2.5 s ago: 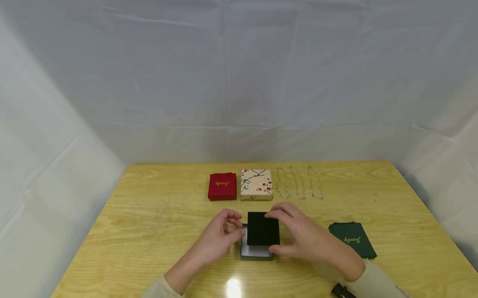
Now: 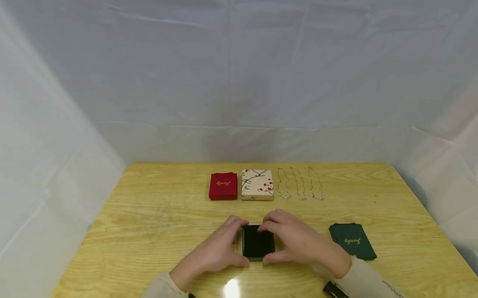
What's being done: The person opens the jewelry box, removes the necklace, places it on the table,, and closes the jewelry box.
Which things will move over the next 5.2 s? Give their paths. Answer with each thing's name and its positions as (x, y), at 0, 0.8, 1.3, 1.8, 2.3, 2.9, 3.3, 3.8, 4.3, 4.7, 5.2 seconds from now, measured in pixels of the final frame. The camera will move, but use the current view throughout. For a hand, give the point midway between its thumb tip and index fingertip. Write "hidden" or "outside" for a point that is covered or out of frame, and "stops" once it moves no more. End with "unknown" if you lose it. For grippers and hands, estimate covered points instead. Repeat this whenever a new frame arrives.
right hand: (253, 241) (253, 244) (254, 244) (257, 241) (256, 241) (255, 241) (255, 241) (264, 233) (286, 225) (306, 226) (328, 234)

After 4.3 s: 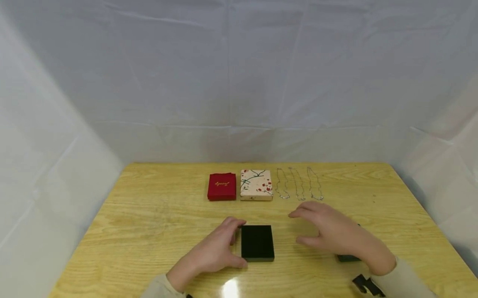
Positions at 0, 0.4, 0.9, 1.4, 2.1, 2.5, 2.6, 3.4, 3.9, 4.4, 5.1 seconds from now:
green jewelry box lid: (352, 243) (352, 243) (352, 243) (352, 241) (351, 241) (347, 236) (346, 235) (323, 225) (308, 222) (295, 221) (278, 223)
right hand: (284, 226) (305, 226) (327, 234) (336, 240) (335, 240) (330, 235) (329, 234) (308, 223) (295, 220) (284, 219) (268, 220)

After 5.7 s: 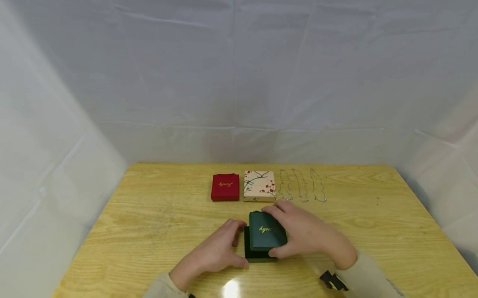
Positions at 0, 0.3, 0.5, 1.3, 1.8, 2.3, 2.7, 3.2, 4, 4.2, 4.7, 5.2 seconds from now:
green jewelry box lid: (268, 230) (263, 234) (262, 236) (261, 239) stops
right hand: (258, 228) (253, 232) (252, 233) (252, 235) (254, 237) stops

